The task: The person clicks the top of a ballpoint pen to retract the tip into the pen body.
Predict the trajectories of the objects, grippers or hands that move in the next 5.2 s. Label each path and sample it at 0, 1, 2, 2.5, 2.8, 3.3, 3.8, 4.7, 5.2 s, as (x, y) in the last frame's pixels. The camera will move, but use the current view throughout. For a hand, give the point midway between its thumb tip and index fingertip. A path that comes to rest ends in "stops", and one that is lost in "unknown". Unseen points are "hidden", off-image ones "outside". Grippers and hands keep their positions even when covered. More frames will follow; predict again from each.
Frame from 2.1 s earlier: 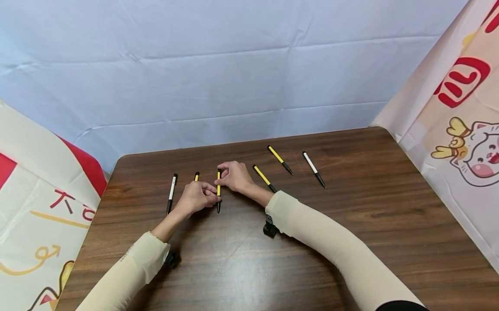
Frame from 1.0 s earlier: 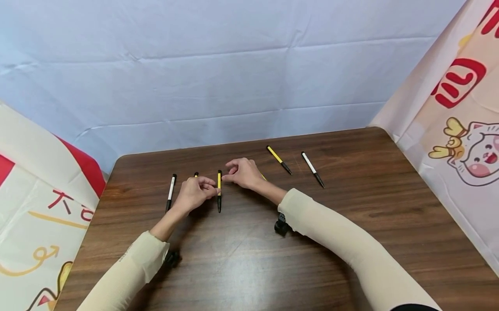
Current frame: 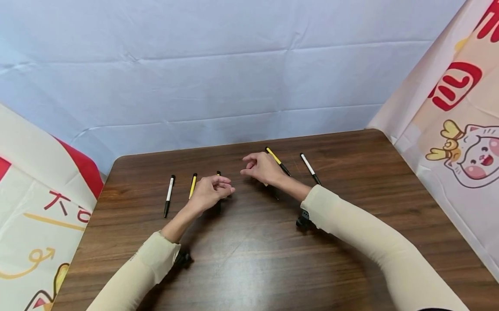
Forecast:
yellow and black ballpoint pen: (269, 188) (269, 188) (269, 188) (265, 184) (266, 184) (268, 184) (268, 183) (265, 180) (264, 179)
left hand: (239, 186) (260, 190) (272, 191) stops
right hand: (248, 166) (260, 166) (258, 170) (260, 169) (262, 169) (263, 169) (262, 168) (265, 164) (265, 162)

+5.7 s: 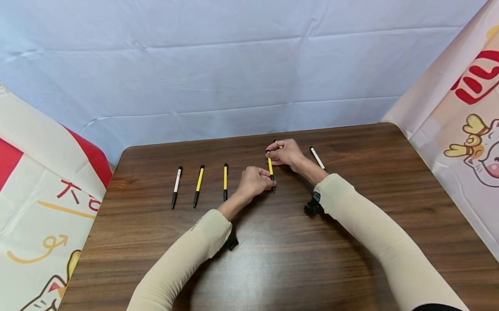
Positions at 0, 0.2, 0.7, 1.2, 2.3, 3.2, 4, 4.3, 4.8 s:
yellow and black ballpoint pen: (271, 171) (269, 171) (268, 170) (266, 171) (265, 173) (259, 172) (251, 178) stops
left hand: (280, 181) (279, 179) (279, 175) (276, 176) (275, 177) (269, 179) (260, 186) stops
right hand: (272, 152) (270, 151) (270, 149) (267, 152) (266, 153) (261, 153) (255, 159) stops

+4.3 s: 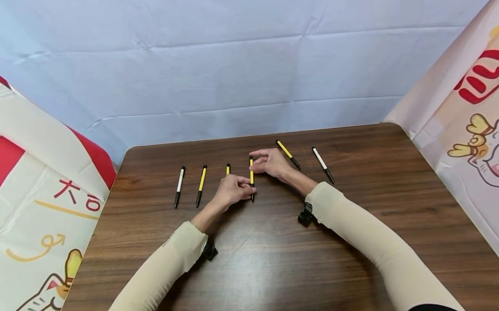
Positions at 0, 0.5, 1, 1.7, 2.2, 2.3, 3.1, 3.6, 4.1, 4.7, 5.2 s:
left hand: (261, 187) (259, 188) (259, 188) (259, 187) (258, 185) (259, 183) (273, 165) (283, 160) (292, 161) (295, 160) (297, 161)
right hand: (255, 161) (255, 163) (255, 165) (254, 166) (257, 165) (258, 163) (278, 143) (285, 138) (286, 139) (284, 141) (283, 143)

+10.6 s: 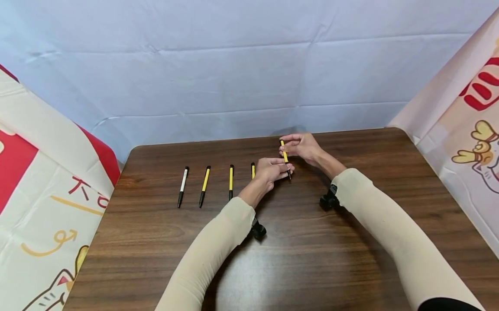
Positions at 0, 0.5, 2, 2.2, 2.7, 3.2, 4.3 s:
yellow and black ballpoint pen: (286, 160) (285, 159) (280, 170) (278, 171) (275, 177) stops
left hand: (296, 163) (295, 164) (289, 176) (287, 178) (284, 184) stops
right hand: (287, 144) (286, 142) (281, 153) (280, 155) (277, 161) (277, 163) (279, 165)

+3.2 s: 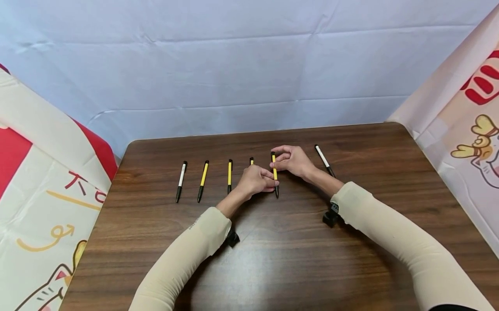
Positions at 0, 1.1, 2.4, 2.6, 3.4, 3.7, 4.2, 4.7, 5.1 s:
left hand: (284, 183) (283, 183) (282, 184) (281, 183) (285, 173) (293, 171) (306, 171) (320, 172) (328, 171)
right hand: (276, 158) (277, 161) (277, 162) (276, 162) (288, 155) (295, 151) (309, 144) (317, 139) (322, 139)

